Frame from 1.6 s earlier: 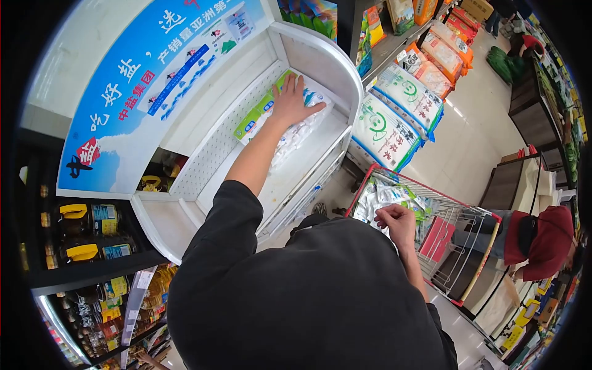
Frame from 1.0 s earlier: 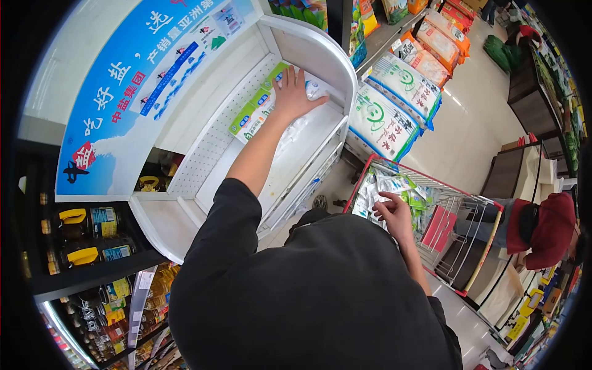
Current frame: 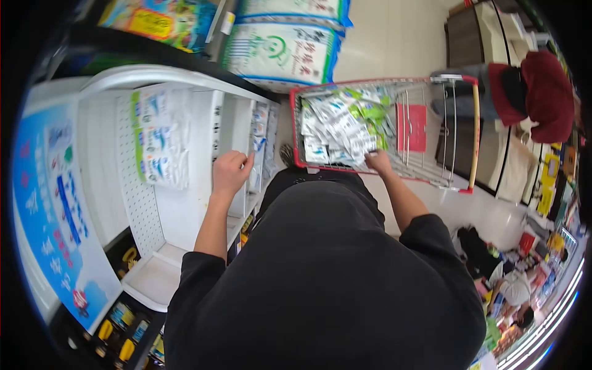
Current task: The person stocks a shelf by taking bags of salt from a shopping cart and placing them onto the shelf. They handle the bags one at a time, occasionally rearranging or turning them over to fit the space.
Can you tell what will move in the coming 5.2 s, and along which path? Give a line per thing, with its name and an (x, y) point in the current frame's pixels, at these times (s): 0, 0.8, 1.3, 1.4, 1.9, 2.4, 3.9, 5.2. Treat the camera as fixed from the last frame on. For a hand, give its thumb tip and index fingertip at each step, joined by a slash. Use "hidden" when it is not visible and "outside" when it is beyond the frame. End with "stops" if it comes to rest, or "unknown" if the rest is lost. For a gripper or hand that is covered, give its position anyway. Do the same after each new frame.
green and white salt bag: hidden (340, 106) (304, 142) (297, 145) (288, 166) (259, 157) (149, 142) (153, 139)
green and white salt bag: hidden hidden (336, 96) (336, 96) (330, 102) (330, 126) (278, 155) (150, 166)
left hand: (253, 158)/(245, 166) (301, 172)/(295, 174) (306, 133)/(303, 127) (300, 136)/(296, 130) (290, 159)/(284, 152) (259, 158)/(254, 148) (161, 136)/(134, 132) (138, 169)/(145, 175)
right hand: (365, 155)/(369, 154) (337, 109)/(339, 112) (333, 120)/(329, 128) (335, 115)/(333, 121) (330, 105)/(334, 107) (331, 131)/(332, 127) (286, 168)/(283, 147) (262, 165)/(261, 160)

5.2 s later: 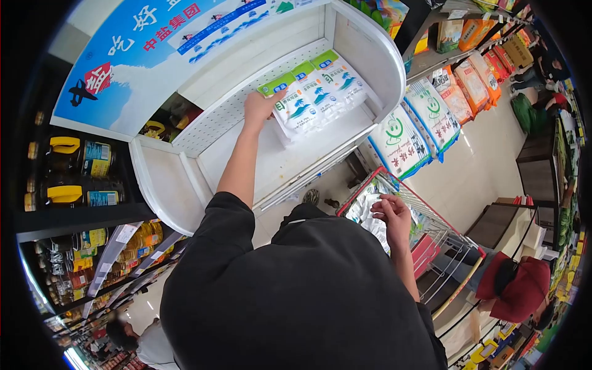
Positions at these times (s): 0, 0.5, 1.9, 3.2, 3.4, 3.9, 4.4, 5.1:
green and white salt bag: hidden hidden hidden (387, 212) (391, 207) (367, 204) (360, 213) (376, 160)
green and white salt bag: hidden hidden hidden (401, 204) (401, 204) (401, 204) (379, 205) (394, 225)
left hand: (285, 94)/(277, 103) (285, 100)/(266, 108) (370, 217)/(375, 211) (390, 232)/(389, 213) (389, 217)/(385, 210) (367, 214)/(367, 203) (364, 221)/(363, 213) (373, 159)/(376, 154)
right hand: (384, 200)/(381, 197) (383, 200)/(379, 197) (391, 240)/(388, 241) (384, 219)/(382, 215) (401, 218)/(392, 211) (400, 205)/(393, 205) (378, 208)/(377, 215) (390, 232)/(390, 224)

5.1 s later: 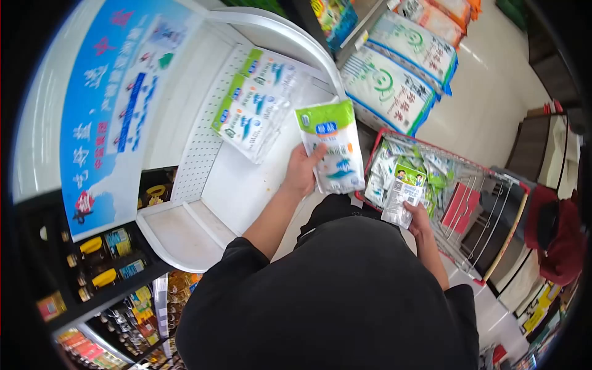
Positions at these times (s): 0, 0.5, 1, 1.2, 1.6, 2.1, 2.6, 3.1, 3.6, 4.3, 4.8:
green and white salt bag: (331, 147) (266, 77) (271, 71) stops
green and white salt bag: (404, 195) (407, 184) (400, 183) (400, 184) (395, 178) (383, 151) (318, 148) (257, 98) stops
left hand: (325, 149)/(330, 139) (262, 91)/(250, 92) (290, 85)/(253, 60) (294, 82)/(255, 53) unknown
right hand: (404, 204)/(403, 193) (407, 192)/(407, 178) (402, 192)/(400, 178) (401, 194)/(400, 180) (395, 189)/(395, 174) (371, 176)/(375, 157) (328, 183)/(336, 169) (362, 182)/(363, 173) (386, 196)/(388, 190) (380, 193)/(383, 185) (383, 193)/(386, 186)

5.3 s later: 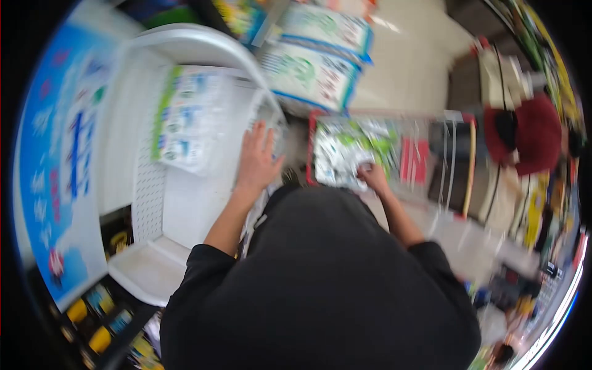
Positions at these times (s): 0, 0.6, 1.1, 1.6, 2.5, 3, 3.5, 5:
green and white salt bag: hidden (381, 143) (380, 145) (383, 136) (329, 156) (279, 151) (166, 146) (168, 146)
green and white salt bag: hidden hidden hidden (377, 144) (324, 113) (342, 125) (329, 141) (265, 129)
left hand: (280, 156)/(269, 131) (306, 192)/(302, 180) (321, 186)/(317, 176) (353, 152)/(356, 129) (332, 167)/(300, 128) (266, 152)/(258, 130) (161, 147)/(161, 153) (230, 136)/(226, 118)
right hand: (358, 170)/(360, 168) (373, 163)/(373, 168) (377, 144)/(377, 150) (386, 144)/(392, 146) (344, 136)/(314, 140) (326, 150)/(322, 141) (319, 155)/(315, 149) (277, 160)/(273, 158)

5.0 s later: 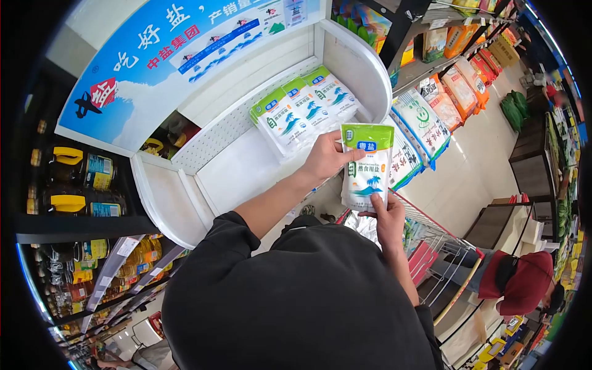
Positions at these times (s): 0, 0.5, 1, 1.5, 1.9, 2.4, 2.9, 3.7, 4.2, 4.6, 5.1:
green and white salt bag: (366, 166) (336, 90) (338, 88) (333, 86) stops
green and white salt bag: hidden hidden hidden hidden hidden (388, 251) (376, 249) (383, 251) (390, 256) (414, 231) (386, 201)
green and white salt bag: hidden hidden hidden hidden hidden hidden (385, 259) (387, 256) (390, 258) (402, 229) (382, 207)
left hand: (365, 155)/(365, 141) (322, 81)/(310, 79) (358, 104)/(337, 67) (355, 117)/(347, 79) (356, 128)/(359, 97) (347, 231)/(351, 222) (349, 238)/(349, 230) (348, 233)/(348, 223) (345, 232)/(347, 222) (408, 224)/(422, 208) (377, 202)/(383, 182)
right hand: (374, 193)/(368, 190) (395, 212)/(391, 207) (387, 215)/(383, 212) (395, 224)/(389, 221) (396, 251)/(393, 250) (388, 259)/(394, 263) (383, 250)/(376, 263) (382, 245)/(382, 261) (384, 254)/(384, 256) (398, 234)/(399, 218) (376, 225)/(381, 202)

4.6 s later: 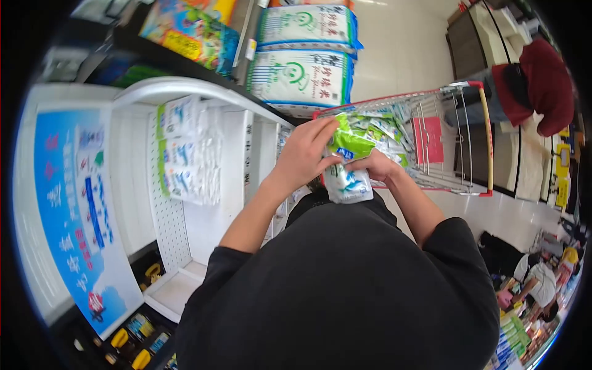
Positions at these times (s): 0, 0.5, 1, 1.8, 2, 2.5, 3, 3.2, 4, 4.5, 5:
green and white salt bag: (350, 165) (285, 176) (201, 173) (174, 155) (171, 150) stops
green and white salt bag: (352, 157) (302, 167) (288, 162) (320, 156) (310, 158) (268, 179) (212, 175) (170, 172) (182, 173) stops
left hand: (338, 161)/(336, 131) (265, 194)/(254, 167) (170, 175)/(169, 167) (186, 149)/(152, 144) (187, 149)/(153, 143) (225, 192)/(216, 169) (166, 195)/(164, 185) (140, 194)/(144, 188) (184, 174)/(150, 172) (194, 173)/(161, 163) (203, 167)/(172, 149)
right hand: (350, 168)/(341, 149) (300, 199)/(294, 166) (275, 180)/(272, 164) (309, 168)/(308, 155) (299, 172)/(298, 159) (256, 195)/(252, 183) (227, 196)/(230, 194) (252, 181)/(254, 182) (298, 172)/(301, 174) (351, 168)/(353, 170) (388, 190)/(389, 195)

